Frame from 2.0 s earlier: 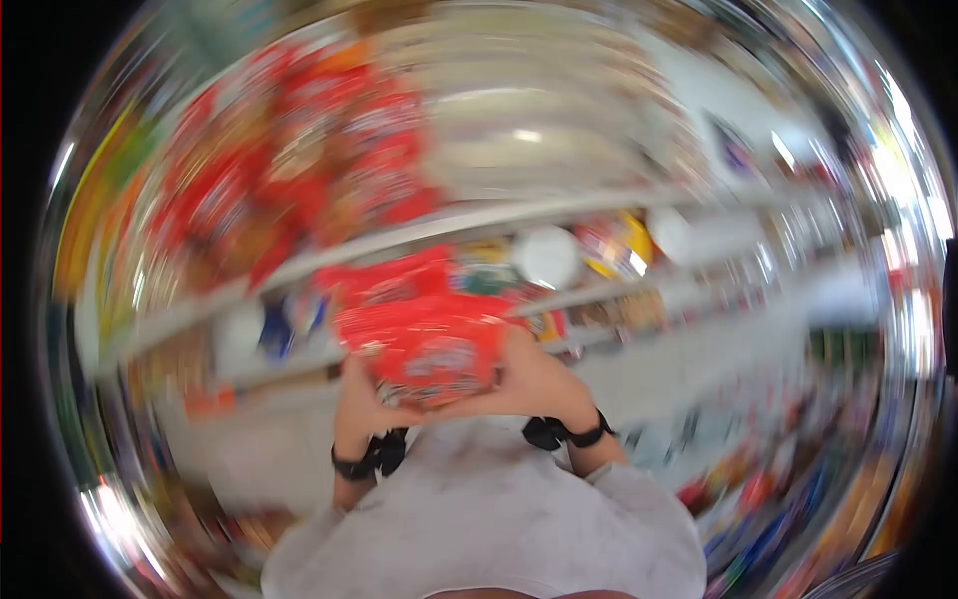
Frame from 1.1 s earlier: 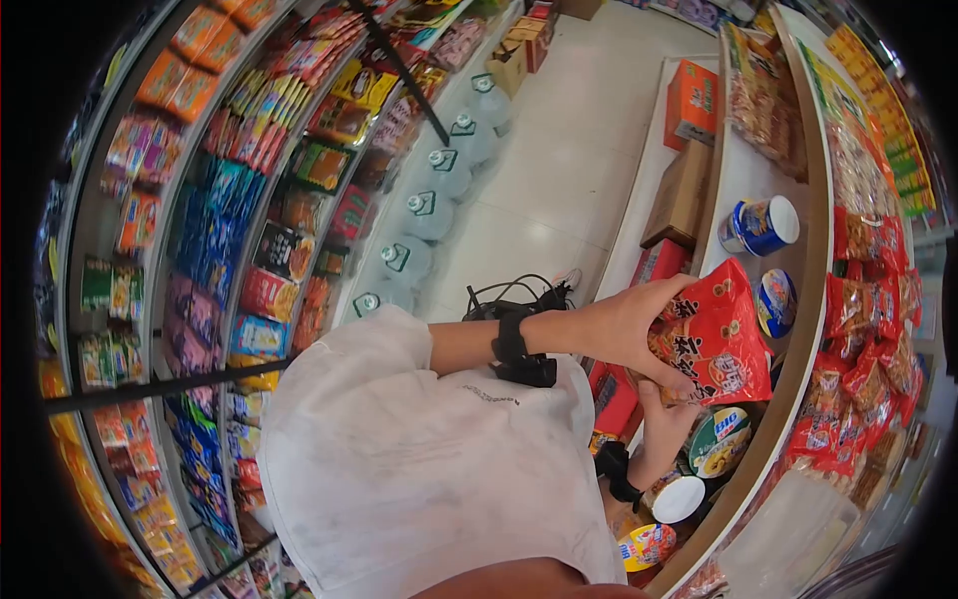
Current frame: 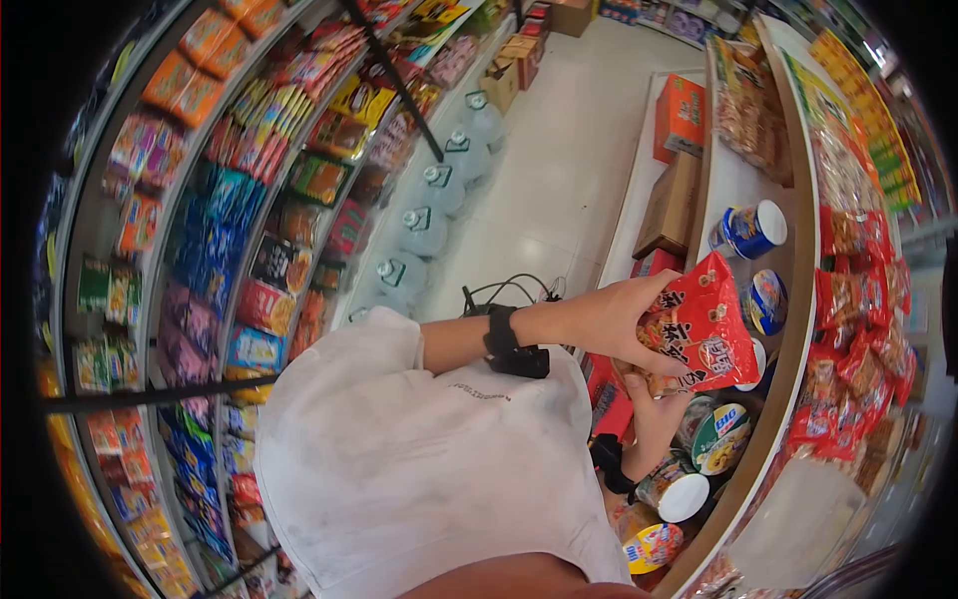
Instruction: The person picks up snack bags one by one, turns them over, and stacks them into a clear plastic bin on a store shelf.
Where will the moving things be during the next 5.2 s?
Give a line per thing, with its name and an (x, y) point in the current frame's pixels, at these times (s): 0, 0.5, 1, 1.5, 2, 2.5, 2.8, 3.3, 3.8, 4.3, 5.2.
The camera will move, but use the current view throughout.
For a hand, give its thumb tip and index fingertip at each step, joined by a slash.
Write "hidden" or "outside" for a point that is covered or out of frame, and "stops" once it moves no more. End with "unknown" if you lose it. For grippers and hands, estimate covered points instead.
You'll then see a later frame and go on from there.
pair of red snack bags: (698, 331) (644, 259) (647, 245) (669, 261) (730, 334) (769, 322) (761, 357) (655, 467) (455, 522) (361, 561) outside
left hand: (671, 379)/(692, 293) (623, 315)/(608, 226) (634, 297)/(609, 213) (666, 287)/(657, 221) (715, 340)/(731, 292) (778, 317)/(777, 307) (790, 347)/(778, 362) (673, 481)/(664, 479) (468, 521)/(495, 532) (360, 558)/(381, 572) outside
right hand: (622, 374)/(679, 344) (609, 328)/(657, 286) (628, 307)/(656, 278) (623, 319)/(663, 264) (694, 372)/(736, 352) (784, 459)/(804, 508) (786, 490)/(792, 545) (609, 476)/(597, 477) (412, 487)/(426, 506) (337, 536)/(351, 540) outside

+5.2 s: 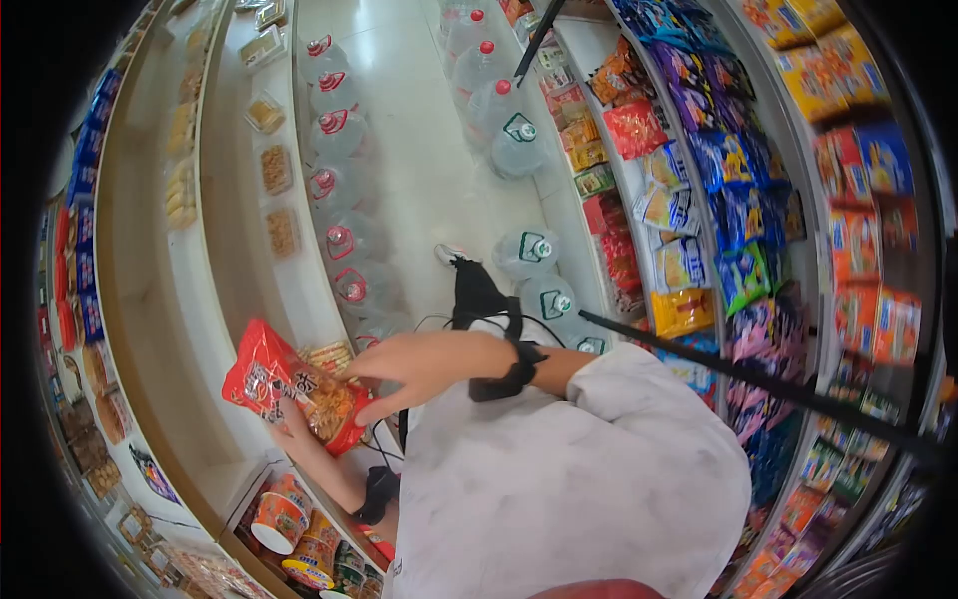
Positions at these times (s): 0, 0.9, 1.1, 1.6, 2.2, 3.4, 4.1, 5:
pair of red snack bags: (296, 391) (364, 542) outside outside outside outside outside outside
left hand: (276, 399)/(278, 386) (380, 539)/(375, 535) outside outside outside outside outside outside
right hand: (368, 426)/(356, 381) (388, 531)/(360, 516) outside outside outside outside outside outside

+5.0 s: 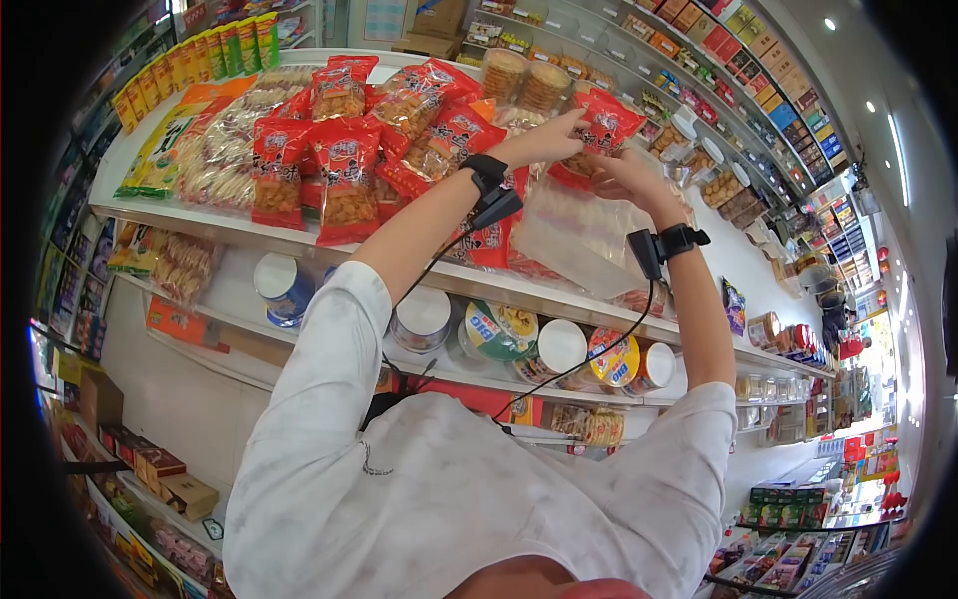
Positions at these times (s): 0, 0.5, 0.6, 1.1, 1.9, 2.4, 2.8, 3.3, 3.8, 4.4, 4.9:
pair of red snack bags: (594, 136) (612, 140) (614, 143) (627, 148) (622, 147) (635, 134) stops
red snack bag: (443, 148) (443, 148) (443, 148) (443, 148) (443, 148) (443, 148) (458, 149) (475, 148) (573, 187) (610, 147) (586, 170)
left hand: (582, 148)/(585, 110) (555, 181)/(565, 146) (549, 180)/(565, 149) (555, 183)/(566, 162) (558, 185)/(566, 165) (538, 170)/(536, 147) (446, 179)/(436, 136) (459, 180)/(449, 145) (547, 235)/(565, 186) (611, 171)/(594, 128) (588, 154)/(575, 123)
right hand: (587, 158)/(592, 162) (585, 147)/(608, 140) (585, 152)/(611, 141) (589, 154)/(597, 147) (585, 155)/(586, 147) (625, 163)/(650, 142) (629, 288)/(659, 218) (586, 272)/(586, 219) (594, 220)/(594, 183) (623, 170)/(626, 161) (605, 178)/(618, 148)

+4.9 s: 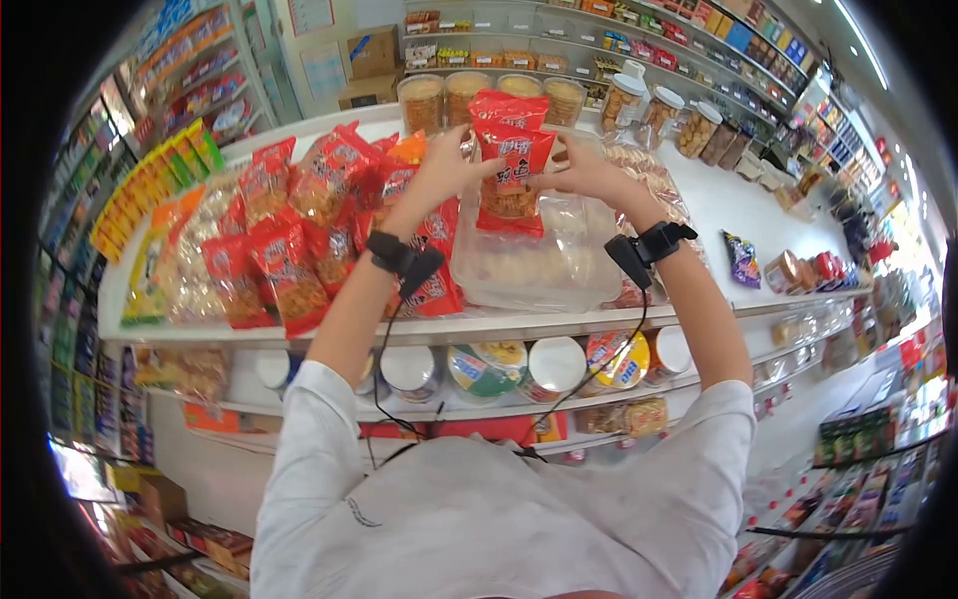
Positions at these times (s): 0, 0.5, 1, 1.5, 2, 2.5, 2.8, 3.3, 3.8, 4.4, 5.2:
red snack bag: (512, 180) (513, 175) (535, 185) (521, 185) (460, 193) stops
red snack bag: (329, 177) (329, 177) (329, 177) (329, 177) (329, 177) (347, 144) (442, 177) (508, 171) (512, 178) (519, 209) (494, 215)
left hand: (505, 163)/(486, 133) (518, 170)/(495, 122) (526, 153)/(505, 116) (519, 159)/(488, 109) (437, 175)/(414, 135) (347, 183)/(317, 145) (453, 249)/(408, 145) (507, 194)/(474, 138) (517, 181)/(502, 155) (497, 153)/(506, 156) (505, 177)/(468, 133)
right hand: (529, 183)/(542, 141) (527, 173)/(524, 140) (524, 176)/(521, 138) (517, 179)/(521, 156) (543, 184)/(563, 121) (447, 304)/(464, 206) (437, 234)/(456, 177) (531, 195)/(532, 164) (539, 195)/(542, 164) (550, 199)/(550, 176) (513, 202)/(521, 160)

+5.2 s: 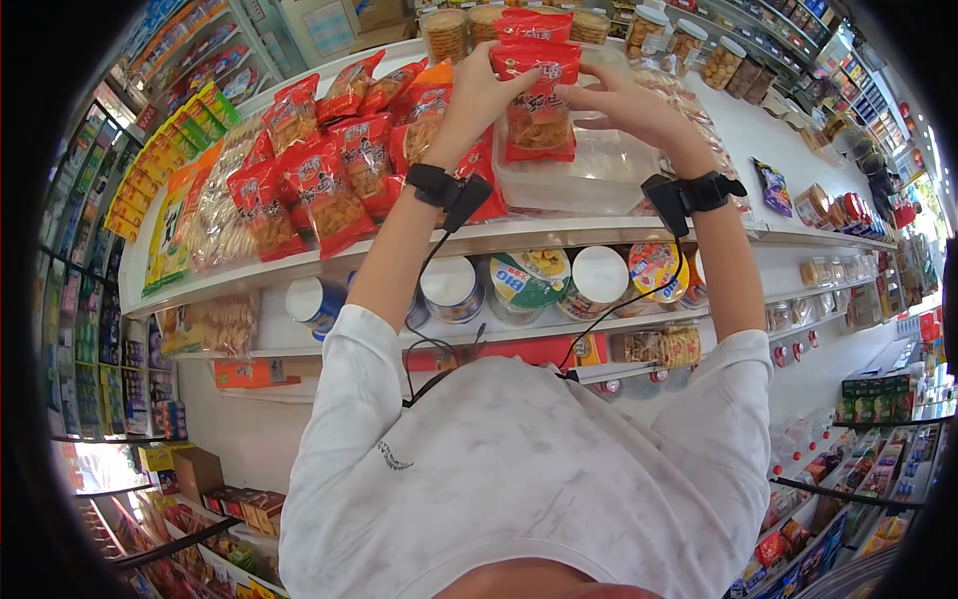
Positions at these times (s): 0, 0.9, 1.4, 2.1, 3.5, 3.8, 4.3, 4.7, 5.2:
red snack bag: (539, 108) (526, 76) stops
red snack bag: (325, 196) (326, 188) (473, 163) (568, 109) (541, 128) stops
red snack bag: (476, 187) (476, 187) (476, 187) (476, 187) (452, 188) (429, 153) (530, 155) (552, 176) (578, 236)
left hand: (547, 77)/(504, 42) (338, 200)/(303, 199) (477, 221)/(423, 139) (558, 128)/(528, 78) (456, 204)/(446, 164) (422, 184)/(393, 132) (521, 213)/(480, 135) (549, 207)/(534, 156) (568, 273)/(554, 216)
right hand: (559, 94)/(559, 65) (434, 270)/(419, 224) (479, 204)/(506, 125) (589, 121)/(594, 94) (531, 229)/(520, 192) (529, 238)/(519, 206) (534, 232)/(550, 166) (576, 240)/(587, 169) (584, 266)/(592, 205)

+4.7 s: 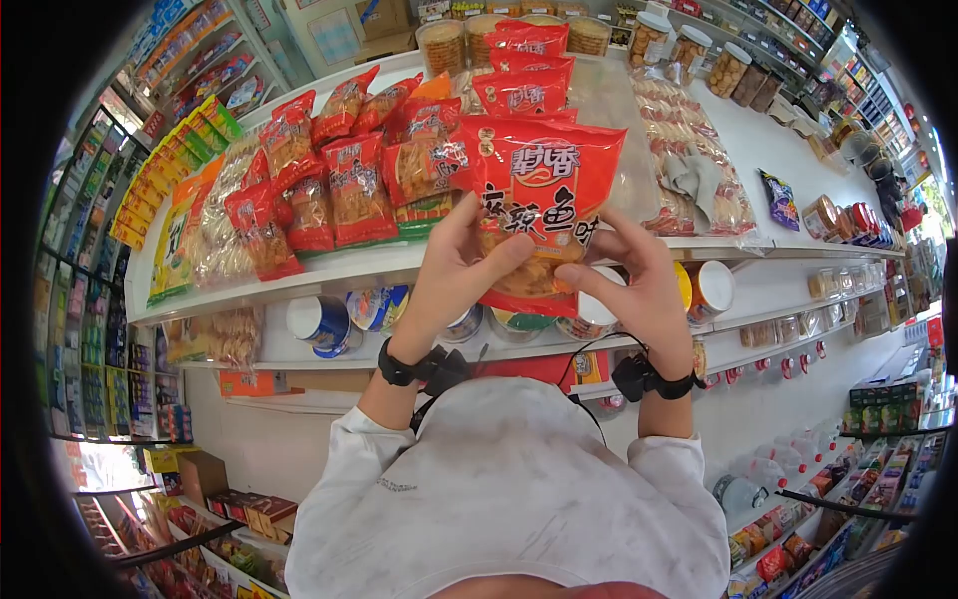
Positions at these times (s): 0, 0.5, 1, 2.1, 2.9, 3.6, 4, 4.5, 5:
red snack bag: (536, 210) (554, 273) (467, 274) (309, 311) (307, 281) (307, 250) (405, 200) (546, 168) (623, 93)
red snack bag: (424, 168) (424, 168) (424, 168) (401, 160) (356, 268) (353, 290) (399, 301) (521, 261) (591, 194)
left hand: (533, 243)/(519, 186) (555, 309)/(541, 249) (410, 251)/(433, 247) (284, 302)/(306, 282) (321, 266)/(339, 248) (331, 270)/(341, 248) (409, 329)/(386, 288) (518, 326)/(480, 228) (582, 235)/(557, 132)
right hand: (561, 277)/(576, 199) (569, 305)/(579, 239) (511, 290)/(520, 233) (413, 178)/(423, 184) (380, 240)/(381, 210) (381, 325)/(394, 234) (444, 353)/(486, 189) (556, 357)/(602, 182) (601, 275)/(654, 115)

